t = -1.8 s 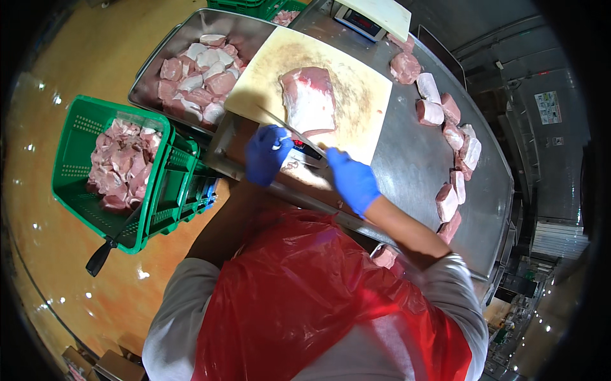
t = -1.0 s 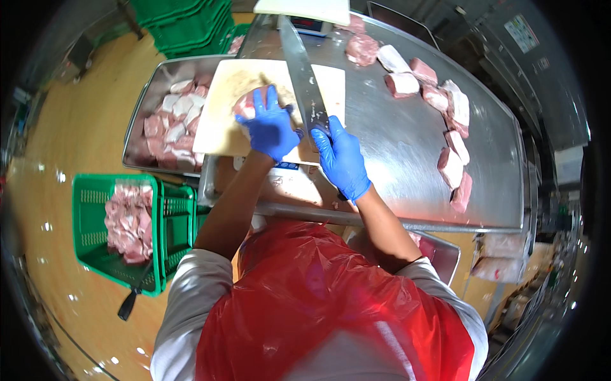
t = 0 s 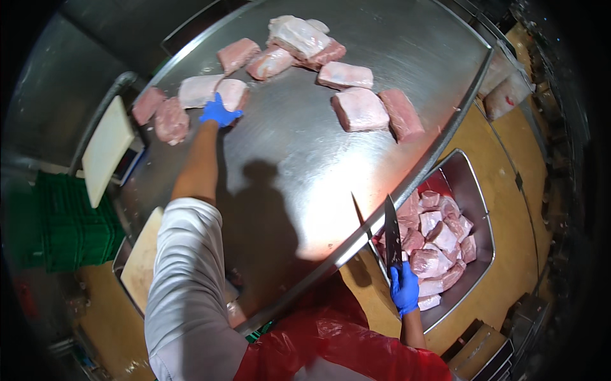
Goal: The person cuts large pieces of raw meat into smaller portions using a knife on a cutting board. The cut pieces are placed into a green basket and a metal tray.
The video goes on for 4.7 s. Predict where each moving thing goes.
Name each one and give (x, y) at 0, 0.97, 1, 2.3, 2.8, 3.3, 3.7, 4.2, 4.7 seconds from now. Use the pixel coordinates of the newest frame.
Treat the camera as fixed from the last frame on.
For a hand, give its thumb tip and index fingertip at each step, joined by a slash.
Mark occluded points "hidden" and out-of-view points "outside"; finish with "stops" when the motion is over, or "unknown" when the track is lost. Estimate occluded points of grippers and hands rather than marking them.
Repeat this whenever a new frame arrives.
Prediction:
large butcher knife: (392, 238) (324, 209) (315, 208) (216, 292) (175, 277) (186, 285) (142, 315) (214, 297) (191, 308)
pork piece with white fat cap: (232, 95) (153, 285) (152, 290) (165, 306) (165, 309) (159, 321) stops
left hand: (236, 114)/(214, 90) (163, 284)/(140, 267) (160, 289)/(136, 274) (193, 349)/(188, 352) (175, 295)/(154, 301) (175, 312)/(165, 310) (179, 312)/(179, 314) (189, 324)/(191, 326) (190, 329)/(189, 332)
right hand: (393, 268)/(396, 267) (340, 240)/(344, 234) (333, 241)/(338, 235) (242, 290)/(235, 287) (214, 301)/(219, 292) (223, 301)/(224, 293) (166, 317)/(165, 308) (247, 298)/(237, 295) (212, 306)/(205, 301)

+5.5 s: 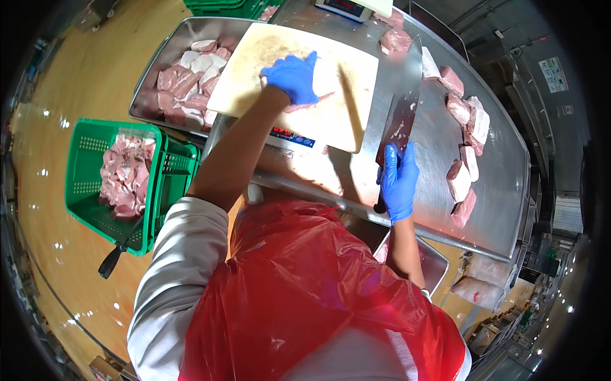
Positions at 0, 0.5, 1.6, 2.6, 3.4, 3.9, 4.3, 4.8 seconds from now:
large butcher knife: (402, 110) (381, 140) (363, 129) (243, 88) (394, 102) (339, 103) (251, 74) (343, 119)
pork piece with white fat cap: (304, 86) (294, 77) (278, 81) (278, 81) (278, 81) (289, 81) stops
left hand: (325, 93)/(307, 63) (251, 107)/(268, 88) (248, 110)/(247, 106) (257, 118)/(254, 117) (203, 113)/(198, 97) (282, 104)/(277, 75) (269, 117)/(269, 115) (287, 126)/(284, 112)
right hand: (388, 149)/(388, 151) (377, 173)/(380, 172) (396, 148)/(397, 143) (285, 122)/(279, 107) (373, 143)/(374, 138) (352, 147)/(355, 137) (292, 110)/(289, 95) (371, 158)/(377, 154)

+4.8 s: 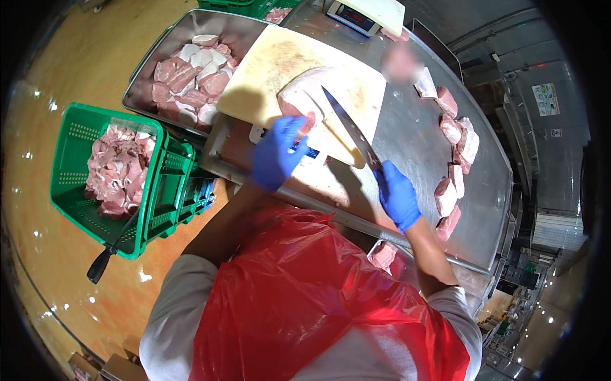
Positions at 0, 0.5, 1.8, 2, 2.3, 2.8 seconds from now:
large butcher knife: (354, 134) (330, 145) (412, 112) (398, 129) (428, 199) (408, 252)
pork piece with white fat cap: (308, 96) (308, 96) (308, 96) (327, 95) (224, 32) hidden
left hand: (301, 135)/(301, 122) (303, 142)/(299, 137) (312, 68)/(301, 33) (331, 106)/(337, 72) (223, 48)/(213, 20) (431, 189)/(453, 179)
right hand: (376, 175)/(382, 171) (363, 177)/(362, 165) (391, 154)/(391, 153) (382, 159)/(384, 159) (410, 223)/(414, 223) (389, 264)/(387, 266)

